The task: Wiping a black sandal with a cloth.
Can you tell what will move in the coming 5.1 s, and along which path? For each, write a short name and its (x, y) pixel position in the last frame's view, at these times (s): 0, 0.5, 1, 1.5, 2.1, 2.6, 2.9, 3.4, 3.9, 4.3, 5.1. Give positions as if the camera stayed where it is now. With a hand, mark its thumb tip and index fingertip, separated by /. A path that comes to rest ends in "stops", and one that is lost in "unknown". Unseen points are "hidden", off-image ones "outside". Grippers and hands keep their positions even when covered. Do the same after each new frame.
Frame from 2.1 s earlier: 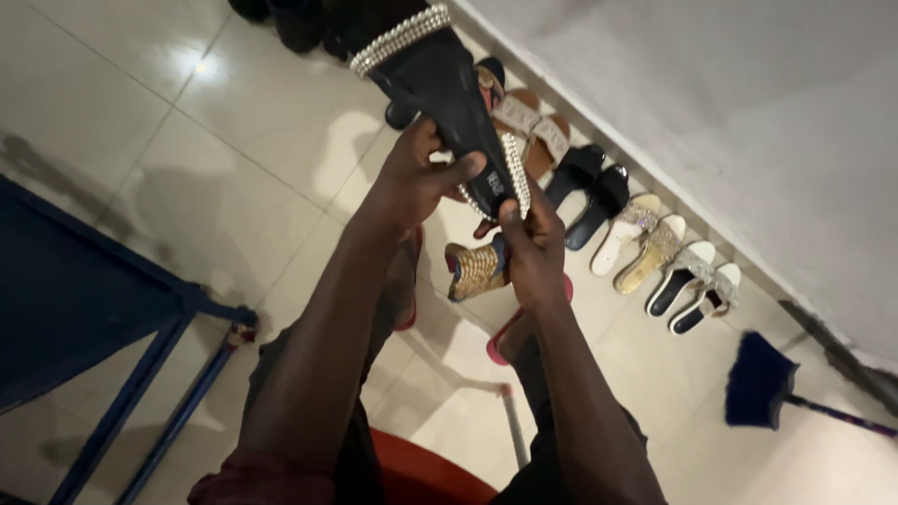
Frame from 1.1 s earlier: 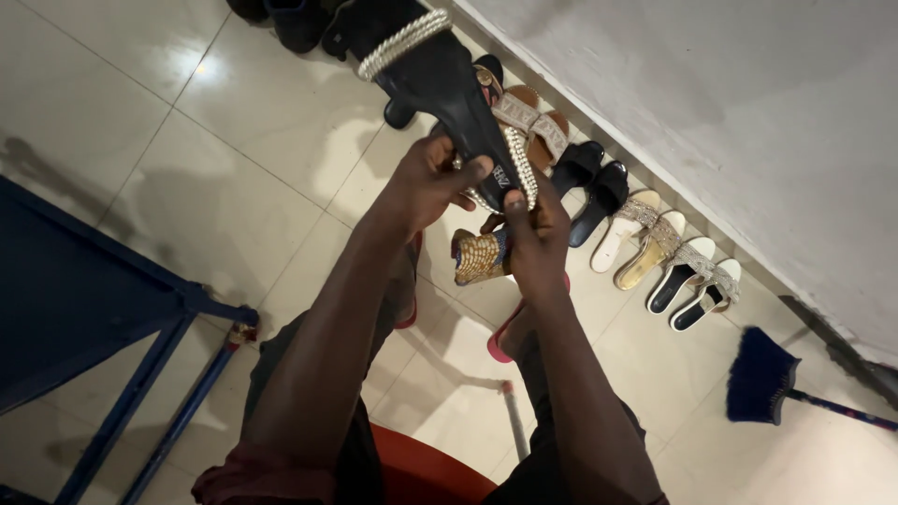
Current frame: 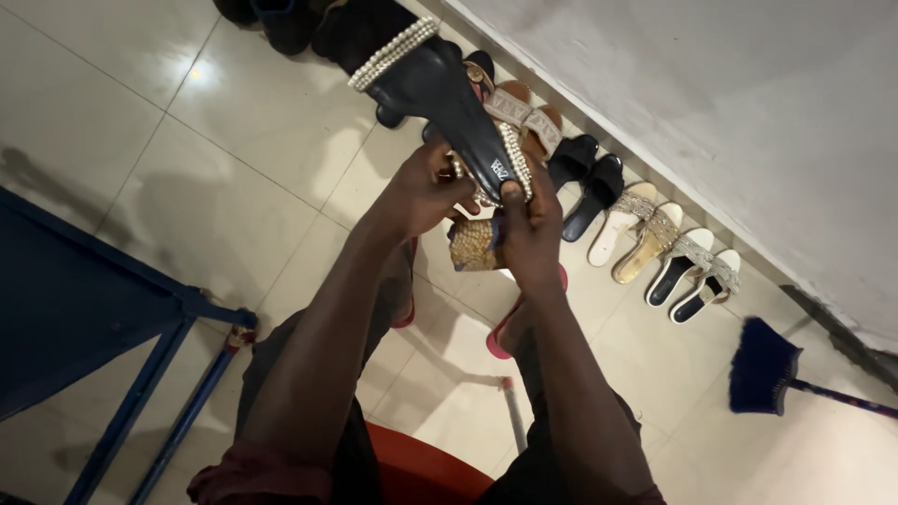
black sandal with pearl straps: (438, 95) (439, 94) (476, 74) (503, 70) (505, 67) (498, 65) (487, 74) (463, 104) (523, 116) (466, 128) (501, 160)
gold and red patterned cloth: (476, 244) (476, 250) (475, 251) (471, 236) (472, 242) (471, 248) (473, 252) (578, 192) (522, 151) (491, 213) (496, 187)
left hand: (476, 185)/(481, 154) (481, 189)/(479, 160) (479, 170)/(478, 133) (480, 175)/(473, 125) (487, 181)/(490, 155) (492, 180)/(483, 171) (487, 172)/(482, 172) (484, 182)/(470, 148) (482, 164)/(505, 178) (427, 133)/(460, 159) (458, 149)/(494, 176)
right hand: (507, 183)/(513, 150) (513, 184)/(507, 154) (499, 186)/(506, 138) (490, 184)/(507, 155) (500, 183)/(522, 140) (500, 184)/(521, 146) (501, 184)/(508, 148) (665, 161)/(621, 151) (524, 201)/(514, 161) (515, 219)/(497, 200) (514, 210)/(508, 184)

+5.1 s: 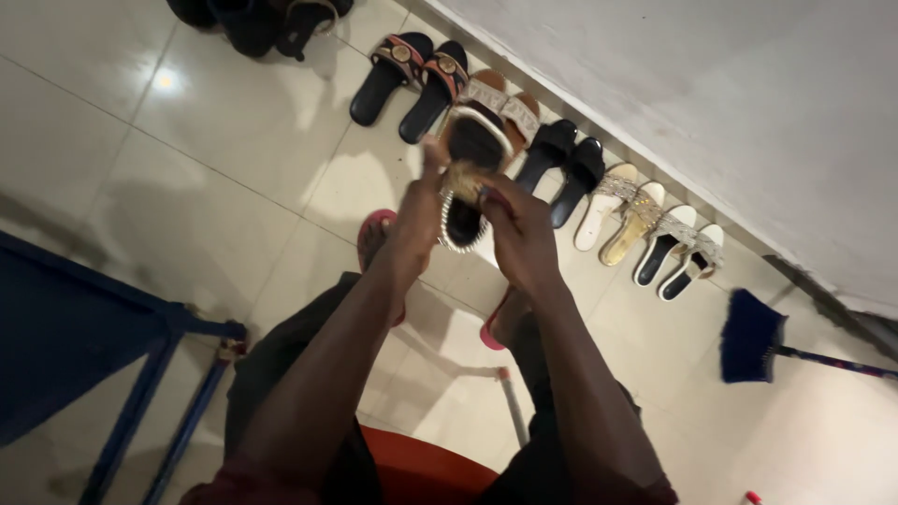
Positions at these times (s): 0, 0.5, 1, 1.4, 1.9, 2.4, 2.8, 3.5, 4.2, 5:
black sandal with pearl straps: (471, 154) (436, 142) (448, 148) (457, 151) (460, 126) (485, 126) (483, 119) (500, 148) (457, 141) (464, 172)
gold and red patterned cloth: (467, 182) (465, 236) (460, 239) (464, 245) (495, 230) (501, 230) (543, 197) (488, 169) (451, 203) (557, 168)
left hand: (425, 146)/(467, 171) (404, 128)/(435, 138) (388, 124)/(450, 135) (406, 124)/(455, 132) (458, 150)/(483, 150) (474, 180)/(488, 169) (471, 180)/(482, 154) (491, 189)/(504, 211) (410, 150)/(463, 187) (505, 181)/(504, 192)
right hand: (487, 205)/(480, 179) (450, 227)/(470, 163) (450, 231)/(465, 188) (465, 228)/(471, 189) (504, 197)/(512, 159) (511, 195)/(518, 160) (575, 166)/(575, 147) (504, 203)/(496, 173) (471, 220)/(463, 190) (570, 173)/(574, 149)

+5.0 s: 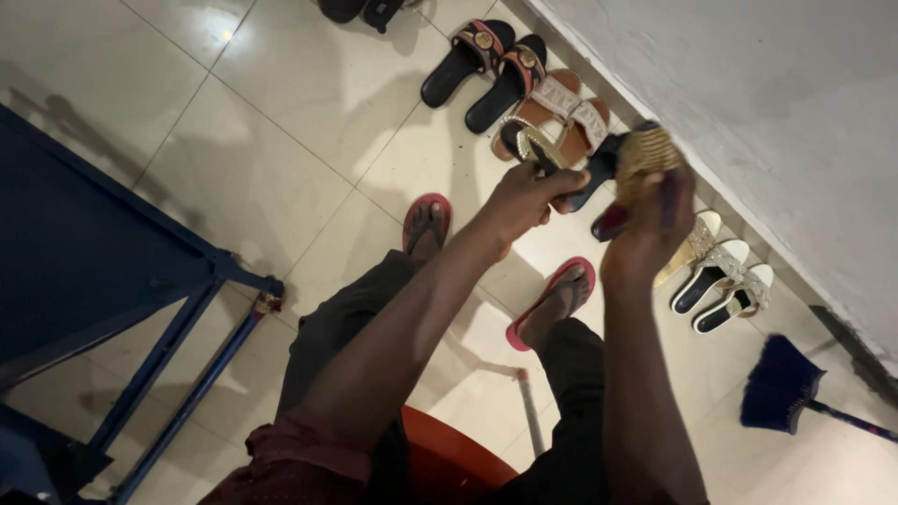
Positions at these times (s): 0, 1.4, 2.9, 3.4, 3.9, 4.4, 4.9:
black sandal with pearl straps: (539, 157) (430, 86) (260, 44) outside outside outside (414, 1)
gold and red patterned cloth: (638, 171) (539, 218) hidden (413, 71) (434, 91) (414, 136) (423, 94)
left hand: (582, 174)/(575, 185) (512, 149)/(522, 136) (460, 140)/(436, 126) (380, 121)/(379, 112) (373, 130)/(379, 116) stops
right hand: (652, 178)/(661, 155) (565, 195)/(552, 178) (483, 153)/(471, 162) (430, 43)/(428, 35) (443, 66)/(445, 58) (414, 113)/(416, 106) (431, 62)/(442, 66)

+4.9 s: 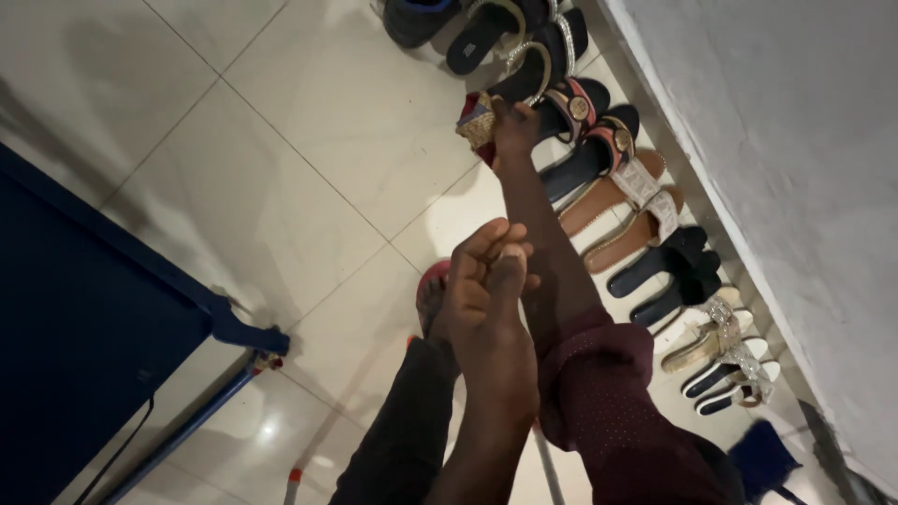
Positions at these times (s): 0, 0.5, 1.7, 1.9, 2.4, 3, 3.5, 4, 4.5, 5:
black sandal with pearl straps: (540, 66) (538, 66) (556, 76) stops
black sandal with pearl straps: (487, 31) (487, 31) (487, 31) (522, 20) (569, 74) outside outside outside outside outside
gold and red patterned cloth: (478, 125) (488, 132) (473, 105) (478, 90) (505, 212) (706, 419) (782, 407) (779, 397) (728, 361) (666, 359)
left hand: (509, 253)/(505, 224) (522, 257)/(516, 230) (475, 242)/(478, 217) (467, 236)/(474, 213) (394, 229)/(383, 197) (705, 322)/(701, 286) (691, 345)/(667, 356) (658, 364)/(675, 308) (645, 379)/(679, 311) (650, 378)/(666, 343)
right hand: (498, 96)/(505, 100) (503, 97)/(483, 107) (489, 74)/(498, 46) (494, 66)/(498, 42) (521, 172)/(522, 138) (759, 418)/(755, 387) (803, 420)/(839, 394) (804, 411)/(845, 396) (688, 401)/(718, 371) (659, 381)/(687, 353)

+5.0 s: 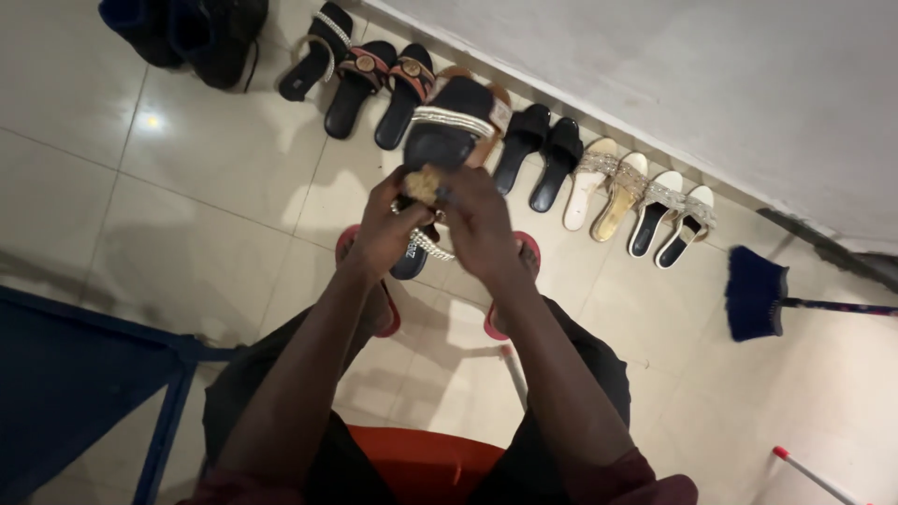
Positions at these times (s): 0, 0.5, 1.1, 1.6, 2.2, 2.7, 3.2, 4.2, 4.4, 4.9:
black sandal with pearl straps: (442, 151) (459, 157) (463, 156) (464, 154) (450, 150) (439, 150) (412, 127) (434, 126) (400, 108) (365, 51)
gold and red patterned cloth: (425, 185) (452, 192) (463, 190) (463, 200) (459, 190) (518, 170) (422, 195) (442, 265) (413, 264) (426, 233)
left hand: (428, 208)/(435, 176) (440, 221)/(450, 184) (446, 219)/(454, 172) (447, 219)/(457, 180) (433, 205)/(447, 165) (424, 199)/(442, 167) (358, 141)/(414, 149) (417, 194)/(419, 131) (403, 178)/(397, 123) (417, 174)/(392, 120)
right hand: (444, 207)/(430, 169) (478, 187)/(486, 142) (481, 190)/(487, 147) (482, 200)/(489, 138) (481, 193)/(487, 126) (532, 164)/(527, 147) (414, 256)/(391, 231) (431, 226)/(425, 226) (408, 217)/(409, 224) (437, 177)/(430, 198)

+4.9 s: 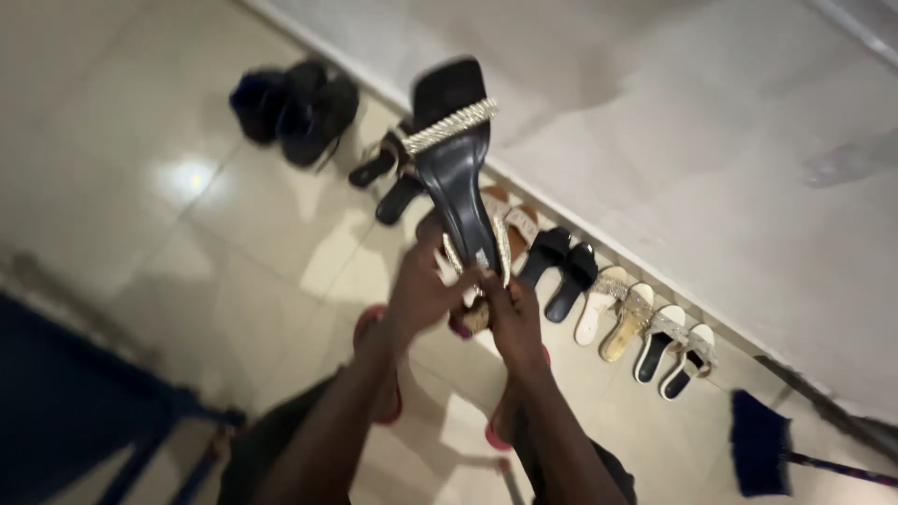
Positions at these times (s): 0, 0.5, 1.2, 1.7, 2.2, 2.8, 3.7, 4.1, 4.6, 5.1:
black sandal with pearl straps: (455, 175) (485, 178) (495, 185) (520, 184) (533, 194) (537, 187) (532, 176) (527, 180) stops
left hand: (476, 267)/(465, 225) (467, 257)/(448, 202) (464, 266)/(467, 270) (477, 283)/(488, 261) (483, 272)/(493, 257) (471, 277)/(487, 252) (480, 274)/(491, 258) stops
right hand: (488, 273)/(479, 290) (480, 273)/(464, 280) (493, 276)/(485, 281) (492, 289)/(488, 275) (494, 283)/(494, 263) (489, 281)/(491, 261) (494, 282)/(496, 262) (502, 276)/(499, 259) (502, 282)/(499, 255) (506, 277)/(496, 263)

